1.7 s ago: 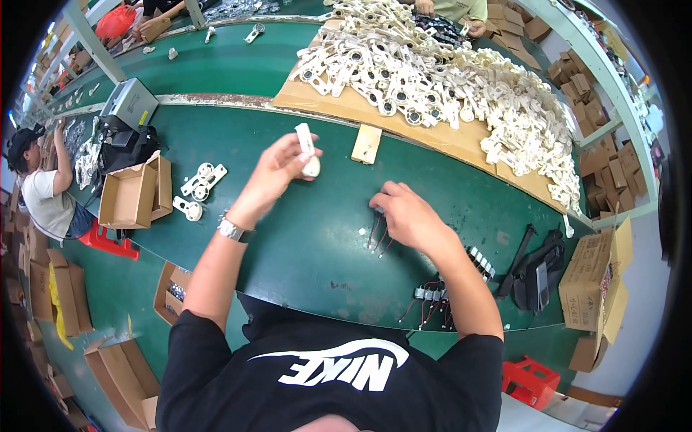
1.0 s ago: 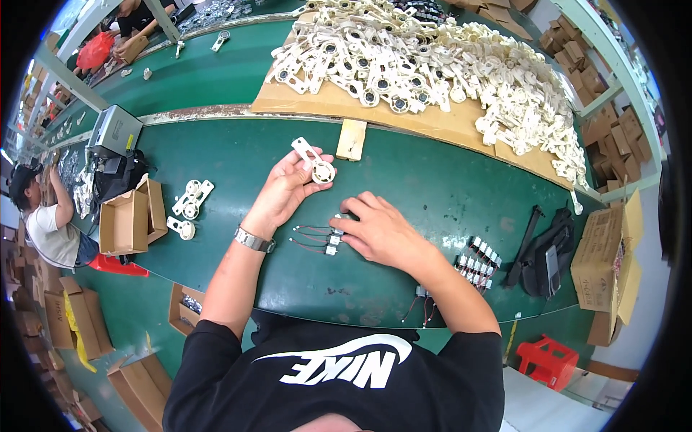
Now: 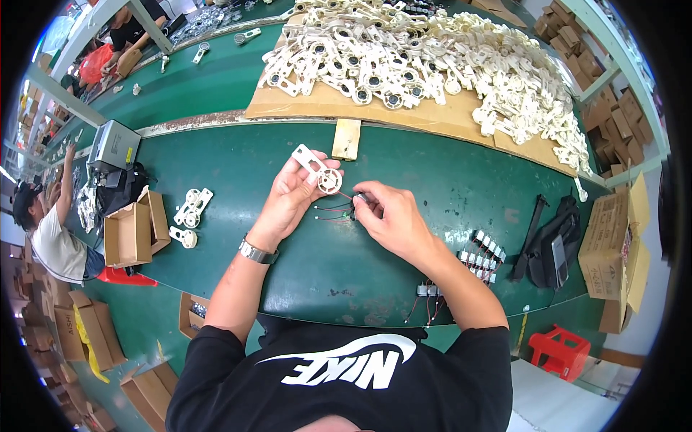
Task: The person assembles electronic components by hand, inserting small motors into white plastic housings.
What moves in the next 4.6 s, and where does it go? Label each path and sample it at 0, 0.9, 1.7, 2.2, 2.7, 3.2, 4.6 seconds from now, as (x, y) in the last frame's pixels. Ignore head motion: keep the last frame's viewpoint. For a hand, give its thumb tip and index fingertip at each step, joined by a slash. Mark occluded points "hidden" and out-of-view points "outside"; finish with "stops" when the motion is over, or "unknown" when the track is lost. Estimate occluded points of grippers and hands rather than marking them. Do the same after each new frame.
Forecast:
white plastic housing: (319, 171) (337, 186) (332, 187) (337, 192) (345, 197) (346, 197) hidden
white plastic housing: (199, 208) (199, 208) (199, 208) (199, 208) (199, 208) (199, 208) (171, 168)
small wired motor: (364, 199) (356, 194) (350, 194) (355, 195) (362, 199) (363, 202) hidden
left hand: (317, 174)/(322, 153) (342, 196)/(337, 172) (337, 197)/(332, 175) (337, 202)/(338, 183) (346, 207)/(345, 188) (348, 207)/(347, 187) (186, 175)/(177, 169)
right hand: (356, 204)/(356, 190) (360, 204)/(361, 188) (357, 203)/(361, 194) (351, 206)/(342, 179) (354, 200)/(345, 192) (358, 201)/(347, 199) (361, 229)/(345, 205)

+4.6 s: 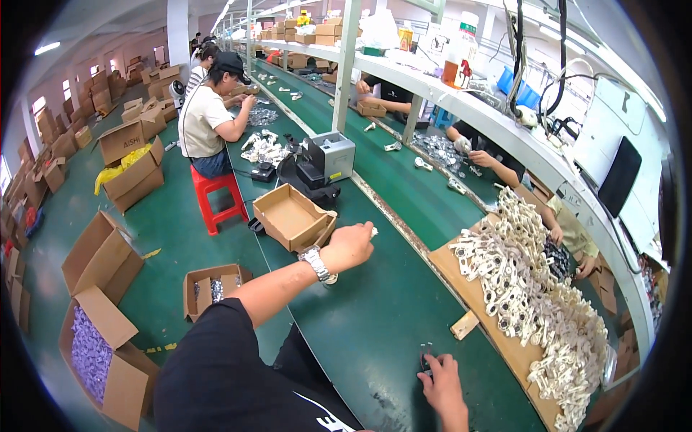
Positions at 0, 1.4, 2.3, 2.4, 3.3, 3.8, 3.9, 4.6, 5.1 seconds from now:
white plastic housing: (372, 232) (445, 317) (448, 324) (449, 326) (455, 320) (447, 317) (447, 319) (452, 328) (450, 335)
small wired motor: (426, 366) (473, 358) (467, 357) (465, 358) (468, 352) (459, 352) (454, 352) (467, 353) (456, 361)
left hand: (367, 244)/(366, 233) (450, 314)/(450, 315) (445, 331)/(449, 328) (443, 333)/(448, 329) (441, 322)/(447, 318) (438, 303)/(433, 314) (438, 305)/(431, 316) (441, 316)/(437, 327) (447, 336)/(443, 339)
right hand: (420, 377)/(428, 357) (469, 354)/(471, 346) (460, 358)/(467, 349) (461, 357)/(465, 351) (462, 356)/(472, 347) (453, 355)/(462, 347) (449, 355)/(458, 348) (460, 354)/(471, 349) (449, 361)/(458, 355)

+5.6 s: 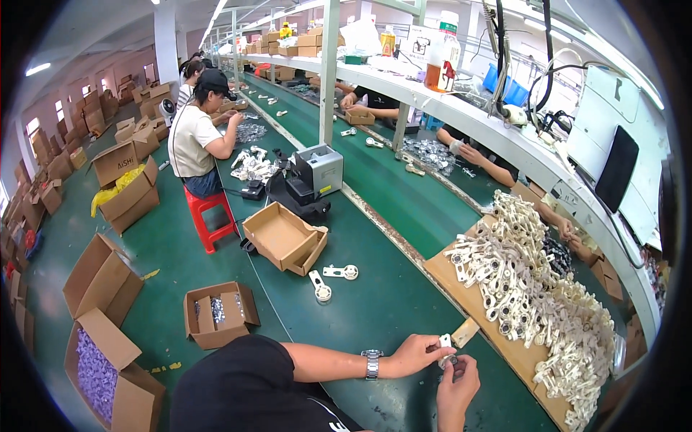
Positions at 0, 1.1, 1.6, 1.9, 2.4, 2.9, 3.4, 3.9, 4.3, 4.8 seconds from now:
white plastic housing: (447, 351) (451, 352) (459, 349) (460, 350) (457, 346) (471, 334) hidden hidden hidden hidden
white plastic housing: (342, 272) (342, 272) (342, 272) (342, 272) (342, 272) (342, 272) (342, 272) (342, 272) (345, 279) (375, 261)
small wired motor: (453, 362) (450, 362) (457, 360) (460, 359) (457, 354) (479, 342) hidden hidden hidden hidden
small wired motor: (442, 378) (442, 378) (442, 378) (442, 378) (442, 378) (442, 378) (442, 378) (442, 378) (431, 373) (465, 364)
left hand: (452, 351)/(434, 356) (453, 351)/(451, 353) (465, 348)/(450, 354) (464, 346)/(457, 349) (461, 343)/(456, 346) (455, 335)/(452, 339) (448, 331)/(445, 335) (415, 313)/(412, 300) (340, 286)/(345, 269) (381, 253)/(381, 242)
right hand: (450, 364)/(458, 359) (449, 360)/(448, 354) (459, 358)/(453, 355) (460, 353)/(455, 350) (460, 351)/(452, 351) (485, 338)/(481, 340) (525, 289)/(529, 285) (418, 401)/(423, 386) (421, 382)/(434, 370) (468, 360)/(467, 355)

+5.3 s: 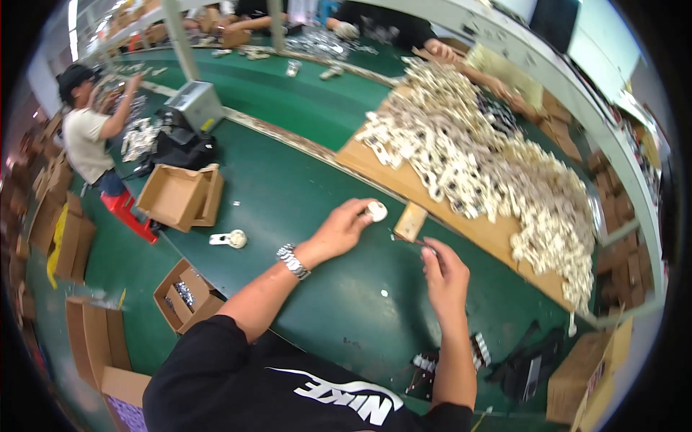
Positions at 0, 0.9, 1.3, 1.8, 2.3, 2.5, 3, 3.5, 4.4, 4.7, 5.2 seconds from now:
white plastic housing: (372, 212) (392, 228) (393, 235) (392, 239) (398, 258) (395, 258) (395, 263) (395, 259) (402, 256) stops
small wired motor: (432, 251) (428, 252) (419, 257) (426, 254) (421, 259) (411, 261) (403, 268) (403, 262) (408, 259) (411, 251) (413, 258)
left hand: (370, 218)/(375, 201) (379, 223)/(393, 232) (380, 223)/(387, 242) (376, 240)/(389, 235) (388, 258)/(404, 246) (389, 261)/(403, 246) (391, 261)/(400, 257) (390, 258)/(398, 256) (393, 248)/(405, 247) (395, 245)/(408, 244) (399, 247)/(411, 245)
right hand: (425, 252)/(429, 242) (420, 251)/(424, 248) (408, 257)/(416, 253) (416, 254)/(423, 251) (421, 257)/(421, 255) (406, 259)/(411, 258) (410, 274)/(411, 260) (409, 269)/(410, 257) (414, 260)/(414, 252) (416, 251)/(418, 246) (412, 251)/(408, 240)

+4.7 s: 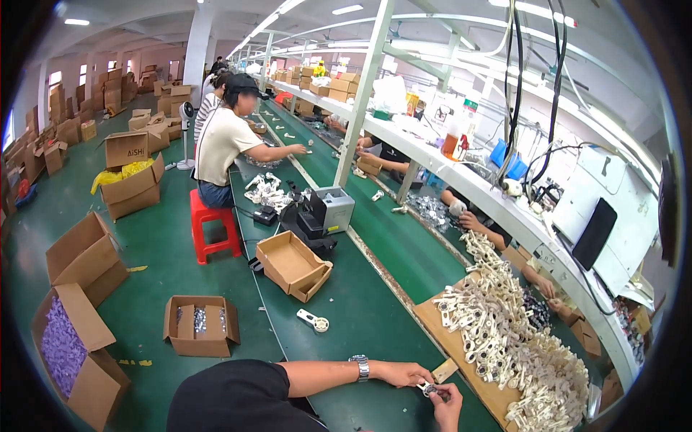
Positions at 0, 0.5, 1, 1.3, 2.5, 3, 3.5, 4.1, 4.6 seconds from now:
white plastic housing: (427, 388) (431, 387) (431, 389) (431, 386) (509, 358) hidden hidden hidden hidden
white plastic housing: (314, 321) (314, 321) (314, 321) (314, 321) (314, 321) (311, 324) (404, 359) (423, 386) (424, 394)
small wired motor: hidden hidden hidden hidden hidden hidden outside outside (451, 418)
left hand: (423, 382)/(431, 385) (427, 382)/(435, 384) (427, 386)/(435, 383) (428, 381)/(431, 379) (432, 366)/(438, 354) (293, 322)/(308, 318) (397, 365)/(399, 358) (415, 391)/(427, 382) (414, 399)/(427, 390)
right hand: (433, 393)/(437, 390) (434, 388)/(433, 382) (433, 389)/(429, 387) (431, 388)/(429, 384) (518, 349)/(514, 353) (464, 428)/(471, 414) outside outside (443, 420)/(453, 414)

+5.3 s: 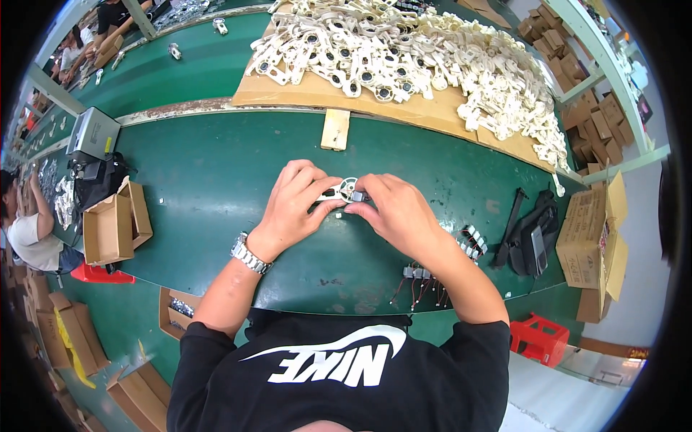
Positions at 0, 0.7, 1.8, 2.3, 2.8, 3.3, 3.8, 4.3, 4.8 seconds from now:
white plastic housing: (339, 192) (336, 197) (336, 195) (343, 196) (349, 203) (348, 197) (342, 191) (342, 162) (371, 22)
small wired motor: (358, 195) (347, 196) (347, 195) (349, 195) (354, 201) (353, 196) (347, 189) (358, 161) (382, 22)
left hand: (337, 203)/(338, 182) (337, 208)/(335, 187) (334, 205)/(334, 187) (336, 205)/(337, 186) (342, 213)/(345, 192) (339, 208)/(343, 188) (333, 203)/(338, 182) (324, 184)/(303, 138) (317, 176)/(310, 152)
right hand: (354, 206)/(363, 190) (354, 200)/(348, 186) (350, 201)/(348, 187) (344, 205)/(340, 187) (348, 202)/(342, 189) (344, 199)/(345, 182) (343, 191)/(341, 183) (354, 163)/(354, 158) (385, 13)/(388, 26)

